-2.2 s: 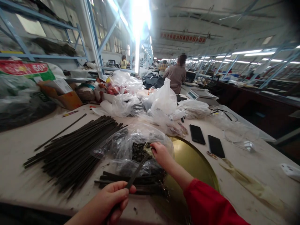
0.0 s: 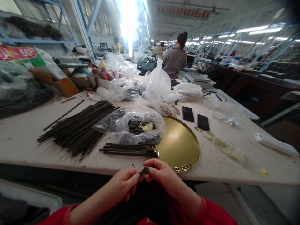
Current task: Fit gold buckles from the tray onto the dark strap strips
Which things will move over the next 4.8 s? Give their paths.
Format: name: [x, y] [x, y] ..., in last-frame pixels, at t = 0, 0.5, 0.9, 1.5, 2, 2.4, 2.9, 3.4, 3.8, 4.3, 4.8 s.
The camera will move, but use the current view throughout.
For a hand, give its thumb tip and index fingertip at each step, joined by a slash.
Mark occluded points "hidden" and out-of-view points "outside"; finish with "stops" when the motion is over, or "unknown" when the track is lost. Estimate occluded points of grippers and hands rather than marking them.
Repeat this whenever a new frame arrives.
dark strap strip: [140, 175] [142, 172] [145, 170] [143, 171] [153, 162] [144, 161] [137, 156] [135, 158] [139, 157] [139, 166] [143, 166]
gold buckle: hidden hidden hidden [185, 165] [174, 160] [153, 163] [146, 159] [144, 164] [150, 154] [148, 159] [143, 169]
left hand: [141, 175]/[140, 184] [144, 174]/[143, 185] [142, 172]/[144, 164] [144, 174]/[143, 182] [158, 167]/[154, 176] [156, 164]/[151, 169] [148, 156]/[145, 162] [146, 158]/[143, 165] [141, 160]/[141, 169] [143, 167]/[143, 170] [146, 170]/[142, 172]
right hand: [146, 168]/[145, 165] [143, 174]/[143, 170] [144, 174]/[141, 171] [188, 164]/[188, 163] [176, 161]/[177, 161] [157, 161]/[153, 159] [146, 158]/[148, 153] [143, 162]/[144, 162] [150, 155]/[152, 155] [149, 159]/[149, 156] [143, 169]/[145, 166]

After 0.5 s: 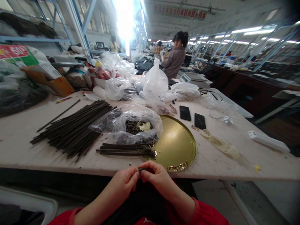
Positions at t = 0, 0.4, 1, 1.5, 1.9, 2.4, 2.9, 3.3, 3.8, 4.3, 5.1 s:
dark strap strip: [139, 172] [142, 170] [140, 171] [149, 162] [141, 161] [133, 156] [132, 158] [135, 157] [135, 166] [140, 166] [140, 164]
gold buckle: hidden hidden [182, 164] [170, 159] [149, 163] [143, 159] [141, 164] [146, 154] [144, 159] [139, 169] [137, 169]
left hand: [140, 174]/[139, 185] [139, 172]/[141, 164] [141, 174]/[140, 182] [154, 166]/[150, 175] [152, 164]/[147, 169] [144, 156]/[142, 162] [143, 158]/[139, 165] [138, 160]/[137, 169] [140, 167]/[139, 170] [142, 170]/[139, 173] [138, 168]/[138, 174]
right hand: [140, 174]/[140, 170] [140, 174]/[138, 171] [185, 162]/[185, 162] [172, 160]/[173, 160] [153, 161]/[149, 159] [142, 158]/[144, 153] [139, 162]/[141, 163] [146, 155]/[148, 155] [145, 159]/[146, 156] [140, 169]/[141, 166] [139, 164]/[140, 168]

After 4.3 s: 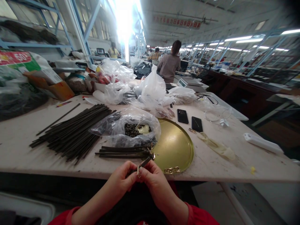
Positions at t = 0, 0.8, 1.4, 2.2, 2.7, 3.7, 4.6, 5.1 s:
dark strap strip: [139, 167] [139, 166] [135, 182] [136, 176] [135, 172] [134, 176] [126, 150] [128, 153]
gold buckle: [138, 171] [136, 171] [136, 177] [137, 172] [136, 169] [138, 175] hidden hidden
left hand: [141, 171]/[138, 175] [137, 170]/[137, 176] [138, 182]/[136, 186] [137, 176]/[139, 182] [138, 172]/[141, 176] [136, 177]/[137, 161] [129, 147]/[130, 155] [133, 151]/[134, 157]
right hand: [139, 171]/[140, 168] [138, 165]/[139, 169] [139, 187]/[137, 183] [141, 175]/[142, 179] [141, 181]/[135, 172] [143, 175]/[138, 170] [136, 131]/[136, 130] [136, 131]/[135, 131]

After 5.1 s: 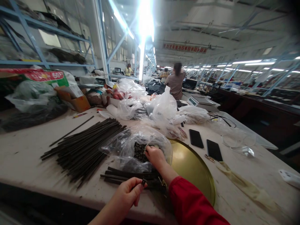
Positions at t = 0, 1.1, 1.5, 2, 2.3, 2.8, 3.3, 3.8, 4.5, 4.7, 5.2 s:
dark strap strip: [140, 184] [146, 198] [144, 193] [142, 208] [144, 215] outside outside [146, 217] outside outside outside
gold buckle: hidden hidden hidden [147, 201] [149, 203] [154, 216] [155, 216] [158, 213] [163, 215] [161, 219] [165, 221]
small dark keeper loop: hidden [150, 195] [147, 193] [144, 204] [146, 208] [153, 221] [151, 222] [151, 215] [153, 224] outside outside
left hand: [146, 183]/[145, 190] [151, 200]/[149, 211] [144, 196]/[147, 182] [147, 203]/[144, 178] [149, 205]/[143, 186] outside/[149, 203] outside/[152, 224] [152, 222]/[147, 218] outside outside outside
right hand: [147, 152]/[146, 152] [149, 195]/[152, 192] [148, 195]/[148, 193] [148, 204]/[139, 197] [149, 209]/[145, 196] [161, 216]/[156, 209] [157, 211]/[157, 213] [149, 224]/[148, 214] [157, 212]/[158, 223] [156, 218]/outside [154, 220]/outside

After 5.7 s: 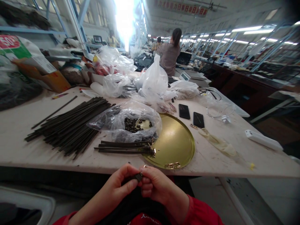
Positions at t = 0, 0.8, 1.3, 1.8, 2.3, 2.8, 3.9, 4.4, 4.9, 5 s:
dark strap strip: [135, 178] [137, 182] [139, 181] [134, 178] [136, 179] [130, 144] [122, 144] stops
gold buckle: [144, 168] [150, 175] [145, 182] [141, 177] [145, 176] hidden hidden hidden hidden hidden
dark strap strip: hidden hidden hidden hidden hidden hidden hidden [89, 124] [81, 118] [89, 129]
left hand: [139, 181]/[140, 178] [140, 186]/[135, 198] [143, 186]/[144, 194] [137, 182]/[134, 192] [138, 175]/[132, 192] [110, 132]/[111, 134] unknown
right hand: [137, 170]/[143, 176] [143, 177]/[135, 174] [139, 187]/[134, 171] [144, 170]/[139, 173] [134, 185]/[134, 180] [146, 142]/[144, 140] [152, 141]/[149, 137] [145, 112]/[144, 112] [155, 118]/[160, 110] [154, 119]/[158, 110]

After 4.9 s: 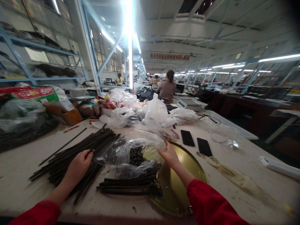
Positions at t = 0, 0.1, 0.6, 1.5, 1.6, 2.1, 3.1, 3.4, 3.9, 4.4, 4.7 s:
dark strap strip: [92, 152] [99, 164] [124, 187] [132, 196] [137, 205] outside [139, 219] [141, 220] outside outside outside
small dark keeper loop: hidden hidden hidden [148, 171] [152, 183] [155, 204] [152, 206] [150, 211] [150, 223] [154, 223] hidden
left hand: [93, 154]/[94, 153] [100, 163]/[100, 164] [127, 189]/[129, 192] [135, 198]/[136, 201] [138, 207]/[139, 212] outside [143, 220]/outside [146, 220]/outside outside outside/[151, 221] outside/[150, 203]
right hand: [160, 149]/[164, 141] [160, 151]/[162, 141] [140, 162]/[139, 165] [150, 172]/[147, 169] [152, 185]/[151, 180] [157, 206]/[157, 199] [152, 212]/[155, 212] [153, 213]/[155, 213] outside/[148, 223] outside/[155, 224] outside/[159, 224]

